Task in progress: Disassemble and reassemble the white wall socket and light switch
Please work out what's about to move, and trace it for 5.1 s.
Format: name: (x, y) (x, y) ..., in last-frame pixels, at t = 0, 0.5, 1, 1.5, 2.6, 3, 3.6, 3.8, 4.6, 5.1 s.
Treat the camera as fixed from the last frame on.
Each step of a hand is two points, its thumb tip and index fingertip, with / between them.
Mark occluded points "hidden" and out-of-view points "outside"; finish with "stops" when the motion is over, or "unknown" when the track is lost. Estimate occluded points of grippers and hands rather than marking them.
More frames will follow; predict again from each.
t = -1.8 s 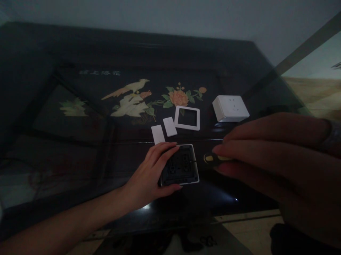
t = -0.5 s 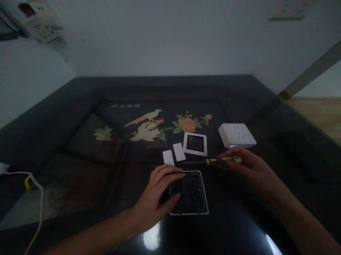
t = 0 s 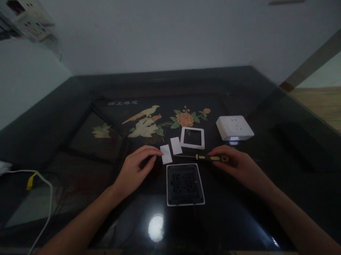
left hand: (155, 155)/(162, 156) (162, 142)/(165, 142) (159, 145)/(163, 138) (168, 176)/(170, 175) (171, 182)/(175, 182) (171, 183)/(174, 183) (172, 184)/(176, 184) (172, 183)/(175, 183) (171, 179)/(173, 177) (167, 172)/(173, 172)
right hand: (214, 161)/(209, 156) (209, 164)/(202, 157) (213, 168)/(206, 163) (189, 208)/(182, 171) (183, 215)/(177, 167) (179, 201)/(171, 168) (178, 204)/(171, 168) (178, 204)/(170, 168) (177, 210)/(169, 168) (202, 179)/(196, 158)

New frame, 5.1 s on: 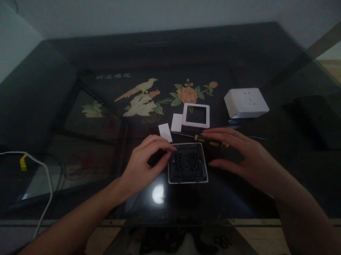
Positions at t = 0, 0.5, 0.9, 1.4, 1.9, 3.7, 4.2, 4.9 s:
yellow and black screwdriver: (205, 140) (209, 146) (217, 135) (166, 103) (128, 131) (130, 138) (146, 140) (174, 142)
left hand: (168, 152)/(174, 152) (223, 153)/(223, 143) (227, 139)/(222, 133) (159, 75)/(171, 55) (126, 124)/(101, 96) (140, 141)/(108, 109) unknown
right hand: (207, 159)/(201, 137) (232, 133)/(224, 129) (247, 124)/(241, 118) (204, 155)/(196, 142) (186, 182)/(179, 146) stops

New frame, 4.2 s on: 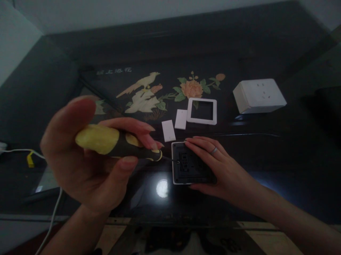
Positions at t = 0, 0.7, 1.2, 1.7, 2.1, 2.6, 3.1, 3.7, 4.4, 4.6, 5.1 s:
yellow and black screwdriver: (150, 140) (182, 145) (174, 153) (164, 163) (162, 163) (161, 163) (160, 165) (162, 171) (160, 171) (159, 173) (162, 177)

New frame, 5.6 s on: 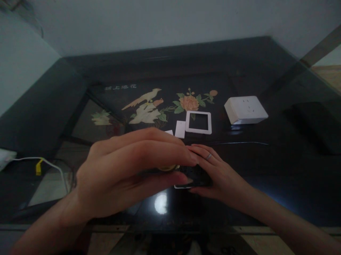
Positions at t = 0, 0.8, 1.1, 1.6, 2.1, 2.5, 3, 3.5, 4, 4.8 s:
yellow and black screwdriver: (168, 168) (175, 183) (176, 168) (169, 160) (170, 156) (177, 174) (177, 170) (176, 169) (174, 161) (159, 160)
left hand: (183, 176)/(191, 163) (187, 187)/(208, 177) (182, 173)/(212, 163) (185, 171)/(194, 156) (181, 165)/(191, 145) (188, 177)/(202, 169) (183, 174)/(207, 165) (186, 176)/(211, 168) (175, 165)/(205, 157) (189, 178)/(180, 170)
right hand: (191, 185)/(183, 153) (190, 186)/(181, 153) (191, 185)/(180, 153) (186, 193)/(180, 154) (187, 186)/(180, 153) stops

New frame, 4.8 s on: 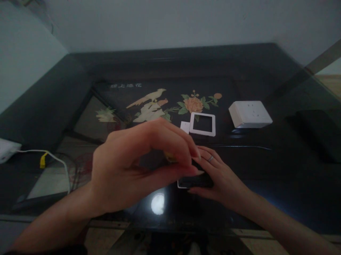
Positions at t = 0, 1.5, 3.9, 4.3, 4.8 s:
yellow and black screwdriver: (172, 157) (189, 154) (188, 162) (185, 161) (185, 149)
left hand: (200, 175)/(195, 166) (196, 159)/(205, 146) (206, 182)/(214, 155) (194, 170)/(219, 154) (193, 161)/(214, 135)
right hand: (189, 186)/(184, 154) (189, 187)/(185, 154) (188, 187)/(185, 153) (189, 187)/(185, 152) (205, 165)/(203, 140)

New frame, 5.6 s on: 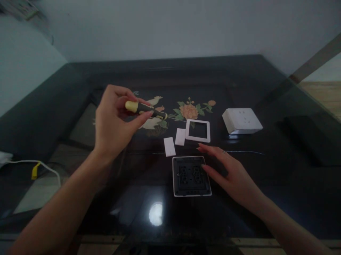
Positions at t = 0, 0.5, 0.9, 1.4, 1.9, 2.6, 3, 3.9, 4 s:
yellow and black screwdriver: (152, 112) (160, 122) (162, 126) stops
white switch rocker plate: (180, 137) (180, 137) (180, 137) (180, 137) (180, 137) (181, 135) (201, 154) (199, 175) (199, 174)
left hand: (154, 115)/(140, 99) (156, 126)/(152, 122) (158, 131)/(158, 126) (158, 128)/(158, 124) (157, 124)/(159, 119) (171, 165)/(179, 159) (173, 172)/(182, 164) (178, 184)/(187, 167) (179, 184)/(186, 167)
right hand: (205, 164)/(198, 147) (204, 164)/(197, 149) (205, 163)/(198, 149) (207, 158)/(201, 147) (206, 149)/(198, 138) (182, 143)/(176, 130) (203, 165)/(195, 146) (204, 193)/(195, 175) (203, 193)/(194, 174)

